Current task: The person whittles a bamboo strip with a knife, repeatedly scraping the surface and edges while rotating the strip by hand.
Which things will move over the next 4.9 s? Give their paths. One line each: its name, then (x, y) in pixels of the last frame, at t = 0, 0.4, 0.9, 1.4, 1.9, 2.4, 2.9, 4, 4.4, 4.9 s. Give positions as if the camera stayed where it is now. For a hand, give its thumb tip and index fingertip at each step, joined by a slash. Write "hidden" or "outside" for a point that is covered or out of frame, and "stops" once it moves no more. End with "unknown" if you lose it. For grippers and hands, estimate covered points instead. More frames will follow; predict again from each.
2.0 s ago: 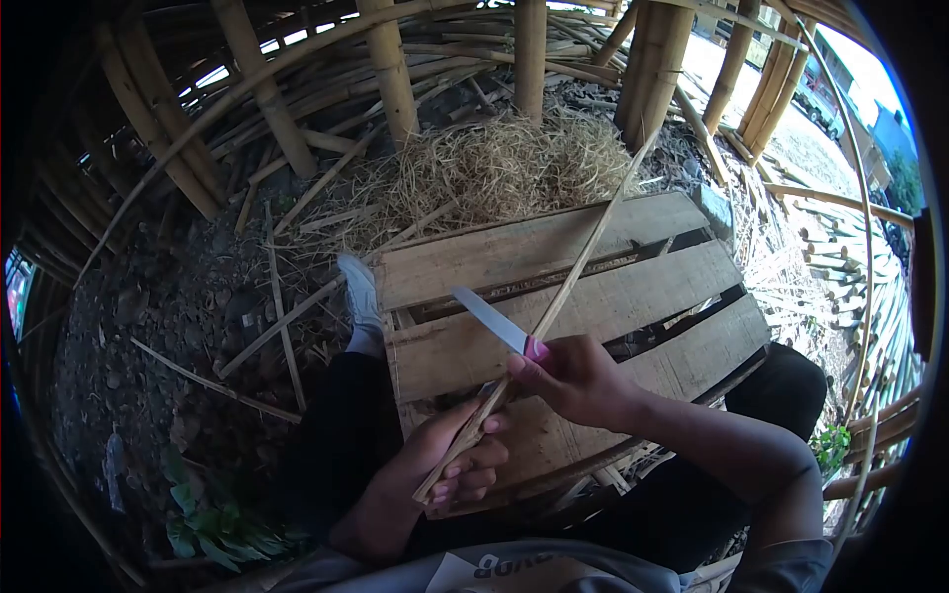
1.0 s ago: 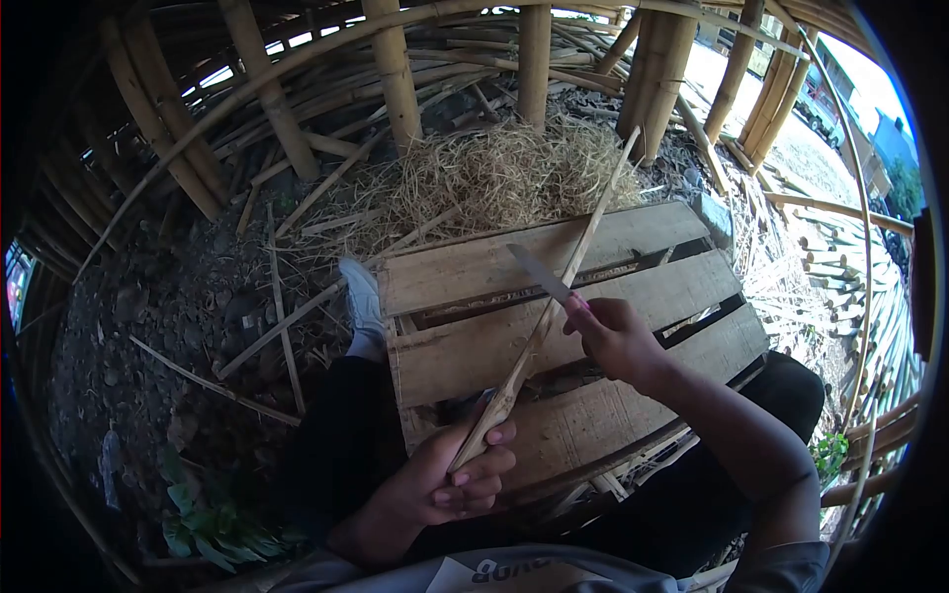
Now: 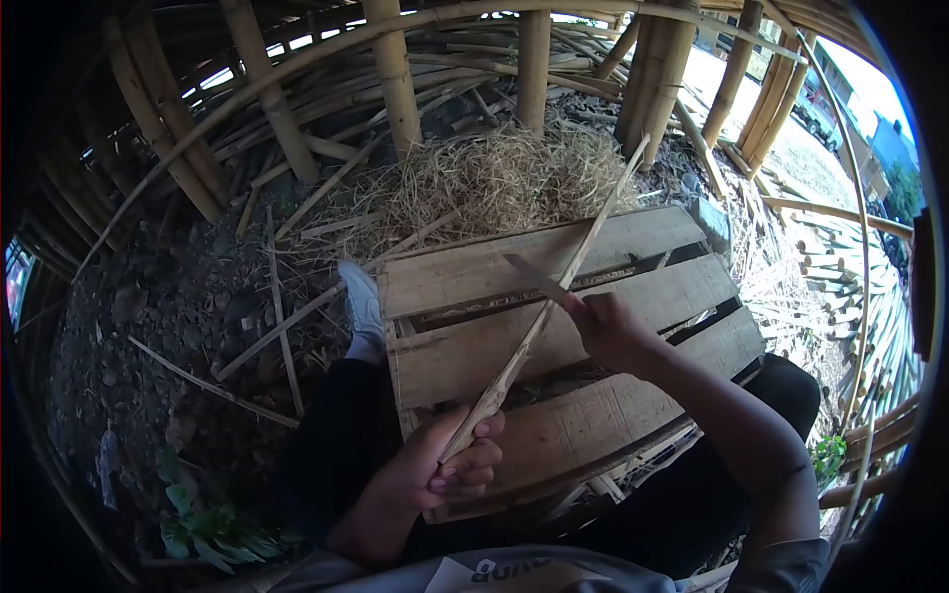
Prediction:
knife with pink handle: (556, 292) (519, 344) (542, 311) (557, 292) (555, 301) (542, 332) (516, 362) (543, 316) (531, 341) (554, 388)
left hand: (470, 396)/(478, 436) (470, 400)/(478, 438) (467, 396)/(477, 434) (462, 392)/(474, 432) (468, 396)/(483, 436) (487, 401)/(498, 438) (477, 400)/(489, 438) (479, 403)/(499, 438) (488, 403)/(499, 438) (476, 396)/(494, 436)
right hand: (558, 310)/(578, 337) (534, 354)/(551, 380) (557, 338)/(567, 363) (573, 309)/(586, 355) (569, 312)/(586, 339) (557, 334)/(576, 354) (539, 367)/(556, 390) (555, 325)/(559, 380) (532, 388)/(548, 412) (571, 419)/(593, 407)

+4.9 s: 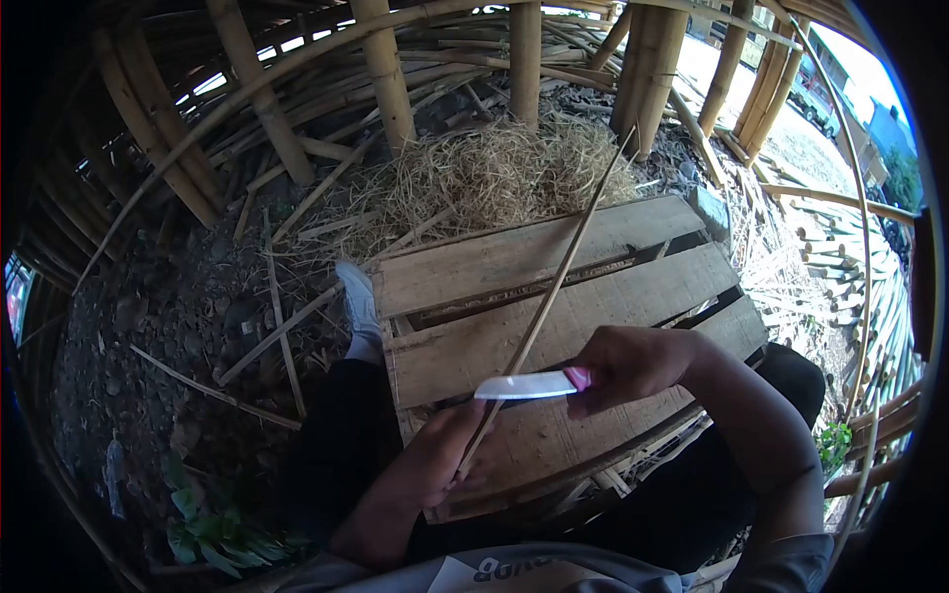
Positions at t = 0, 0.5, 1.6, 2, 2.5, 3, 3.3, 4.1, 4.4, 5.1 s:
long flat bamboo strip: (543, 314) (542, 313) (541, 307) (539, 308) (560, 317) (552, 322) (535, 327) (559, 328) (559, 328) (542, 325)
knife with pink handle: (552, 384) (617, 239) (633, 241) (628, 246) (572, 266) (553, 302) (518, 353) (594, 252) (594, 252) (543, 292)
left hand: (473, 394)/(493, 434) (473, 404)/(487, 447) (461, 400)/(480, 440) (461, 398)/(481, 441) (504, 425)/(517, 465) (501, 422)/(517, 449) (502, 410)/(529, 426) (488, 403)/(503, 433) (486, 404)/(500, 433) (474, 403)/(478, 422)
right hand: (570, 415)/(592, 402) (598, 265)/(599, 284) (651, 241)/(663, 252) (647, 242)/(663, 254) (561, 300)/(575, 329) (538, 359)/(551, 359) (522, 397)/(539, 399) (604, 253)/(623, 279) (601, 253)/(623, 282) (561, 296)/(580, 318)

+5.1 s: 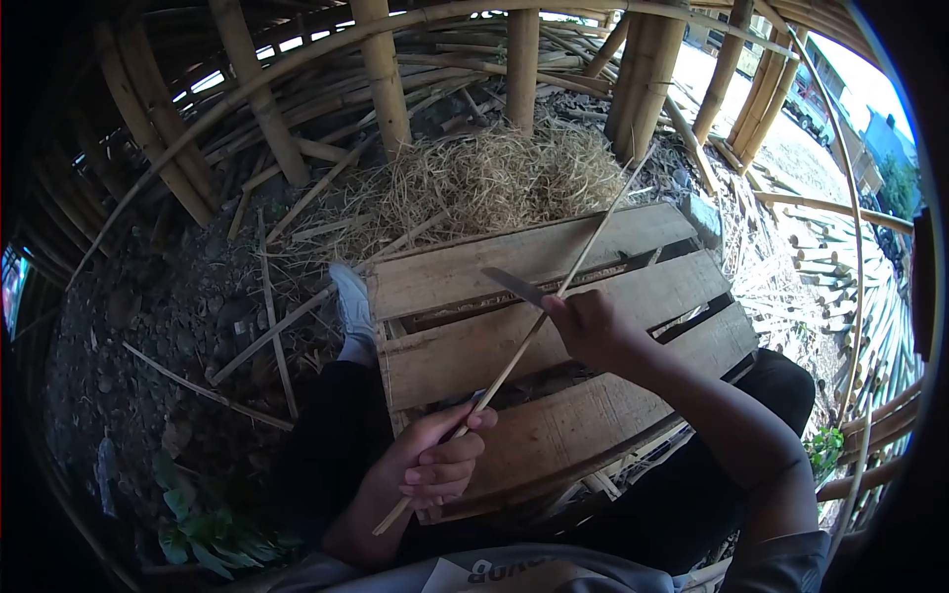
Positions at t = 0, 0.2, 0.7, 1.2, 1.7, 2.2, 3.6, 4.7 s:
knife with pink handle: (535, 296) (560, 271) (528, 316) (547, 288) (525, 313) (531, 312) (522, 326) (520, 326)
right hand: (553, 300)/(571, 322) (562, 284)/(581, 308) (544, 308)/(569, 338) (557, 293)/(575, 327) (542, 314)/(566, 347) (544, 315)/(571, 345) (536, 333)/(559, 362) (535, 329)/(559, 363)

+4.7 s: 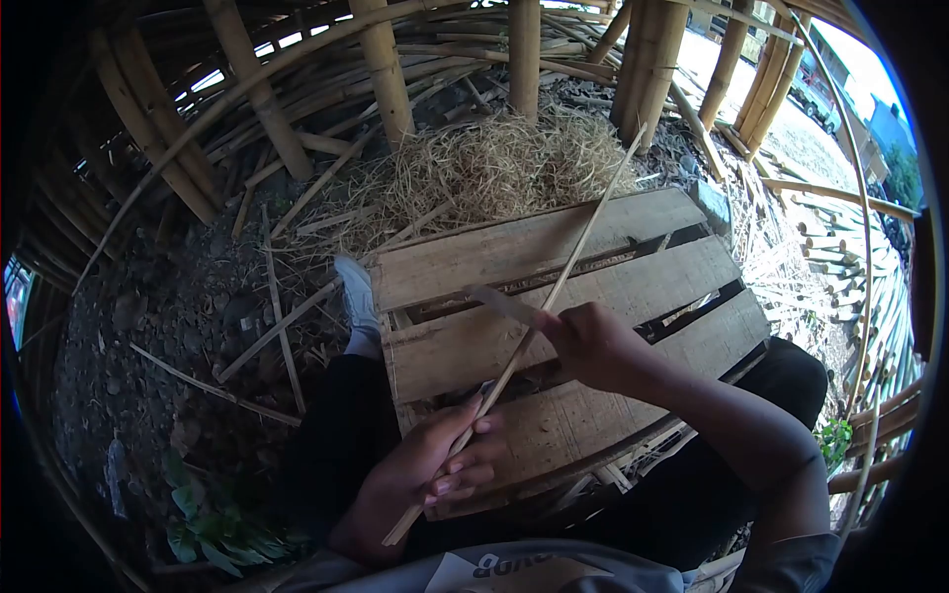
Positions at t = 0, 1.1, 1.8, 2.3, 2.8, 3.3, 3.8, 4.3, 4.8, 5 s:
long flat bamboo strip: (534, 326) (553, 319) (548, 307) (544, 304) (544, 306) (541, 306) (544, 303) (538, 309) stops
knife with pink handle: (528, 316) (562, 284) (576, 253) (538, 299) (569, 261) (516, 323) (536, 301) (562, 267) (510, 353) (551, 301)
left hand: (472, 397)/(483, 429) (489, 402)/(520, 431) (464, 393)/(497, 424) (458, 388)/(485, 420) (464, 392)/(490, 420) (457, 388)/(484, 420) (461, 389)/(487, 416) (459, 389)/(487, 415) (462, 389)/(488, 415) (466, 388)/(494, 423)
right hand: (543, 318)/(568, 353) (551, 310)/(554, 342) (585, 249)/(599, 288) (551, 298)/(578, 339) (571, 276)/(593, 319) (535, 322)/(568, 359) (556, 305)/(579, 345) (547, 335)/(577, 378) (532, 353)/(560, 383) (554, 317)/(581, 353)

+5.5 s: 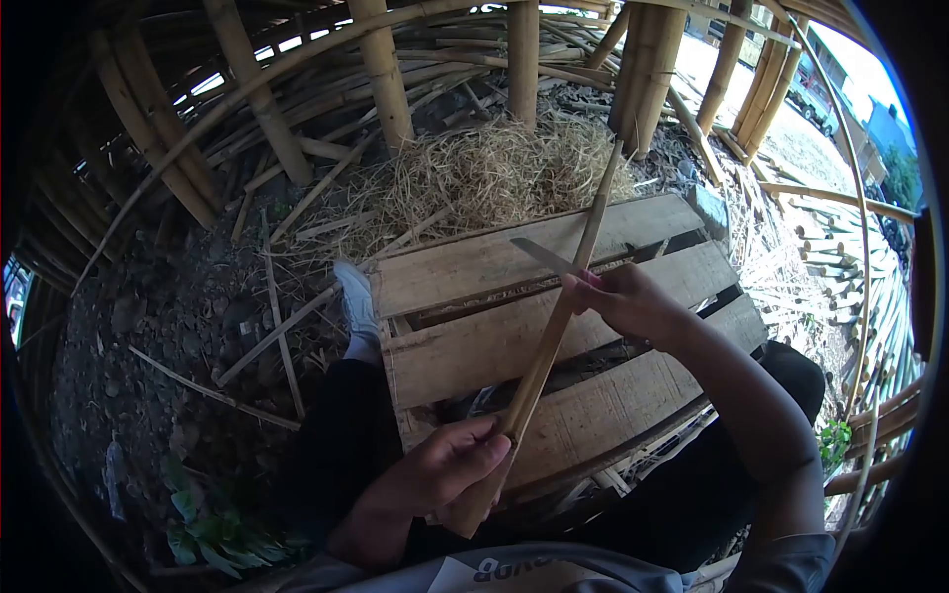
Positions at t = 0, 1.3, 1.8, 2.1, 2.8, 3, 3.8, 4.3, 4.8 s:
long flat bamboo strip: (556, 326) (560, 330) (557, 327) (557, 326) (540, 333) (540, 328) (538, 334) stops
knife with pink handle: (565, 267) (589, 262) (593, 259) (590, 258) (548, 311) (560, 282) (568, 282) (544, 317) (526, 337)
left hand: (502, 436)/(514, 453) (492, 404)/(529, 437) (489, 397)/(527, 428) (488, 397)/(515, 427) (478, 395)/(491, 419) stops
right hand: (567, 278)/(592, 317) (602, 271)/(612, 287) (607, 264)/(617, 281) (600, 264)/(609, 283) (567, 318)/(585, 337) (573, 291)/(587, 309) (581, 288)/(600, 315) (562, 322)/(581, 346) (542, 339)/(562, 361)

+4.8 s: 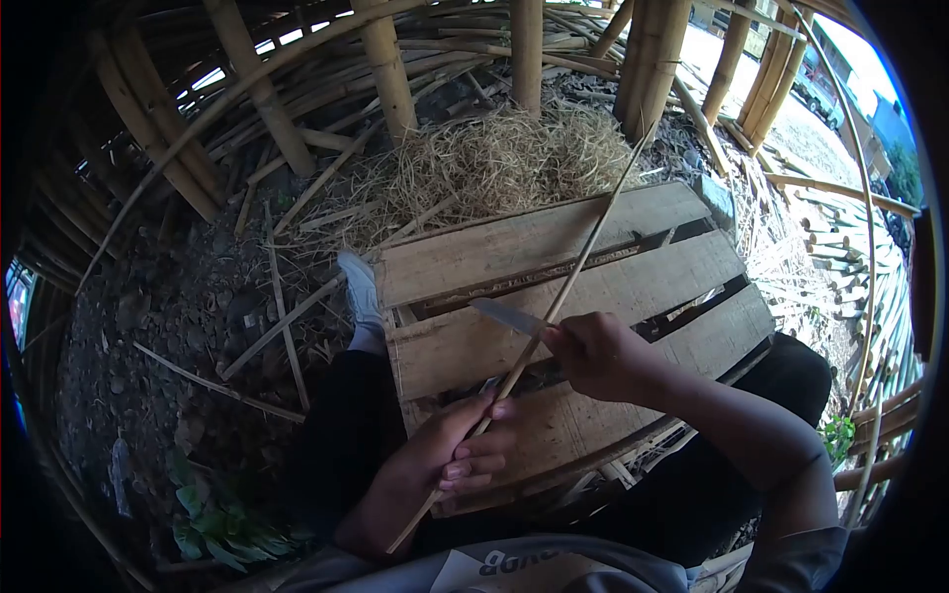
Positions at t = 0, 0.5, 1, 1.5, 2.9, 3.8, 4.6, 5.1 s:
long flat bamboo strip: (543, 328) (542, 325) (541, 325) (541, 325) (541, 334) (541, 327) (536, 328) (474, 280)
knife with pink handle: (532, 326) (555, 298) (573, 279) (514, 355) (552, 329) (558, 305) (500, 391) (607, 297)
right hand: (549, 328)/(569, 351) (571, 309)/(589, 332) (587, 292)/(603, 314) (536, 362)/(558, 382) (568, 342)/(587, 370) (572, 315)/(594, 342) (525, 393)/(542, 406) (597, 308)/(586, 300)

